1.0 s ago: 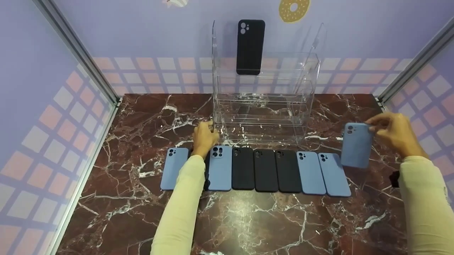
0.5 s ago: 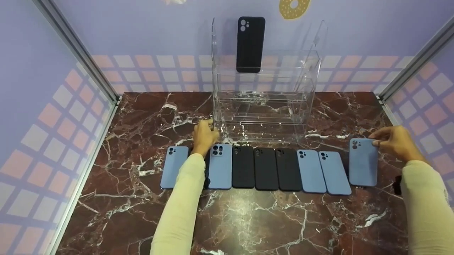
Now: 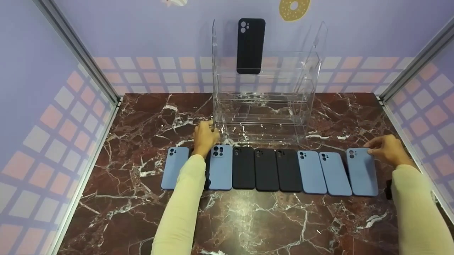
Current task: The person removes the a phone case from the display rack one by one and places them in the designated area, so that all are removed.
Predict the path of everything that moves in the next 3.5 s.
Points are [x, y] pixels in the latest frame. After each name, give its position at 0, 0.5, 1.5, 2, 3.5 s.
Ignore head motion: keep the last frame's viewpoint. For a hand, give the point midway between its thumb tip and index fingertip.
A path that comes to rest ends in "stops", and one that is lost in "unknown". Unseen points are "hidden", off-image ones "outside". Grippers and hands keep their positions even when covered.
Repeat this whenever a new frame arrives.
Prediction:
right hand: [364, 147] [360, 149] [346, 130] [316, 94] [257, 57]

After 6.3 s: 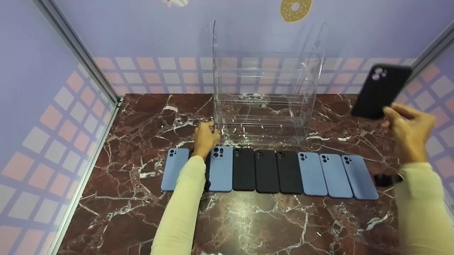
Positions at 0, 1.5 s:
black phone case: [381, 91] [386, 174]
right hand: [382, 104] [401, 180]

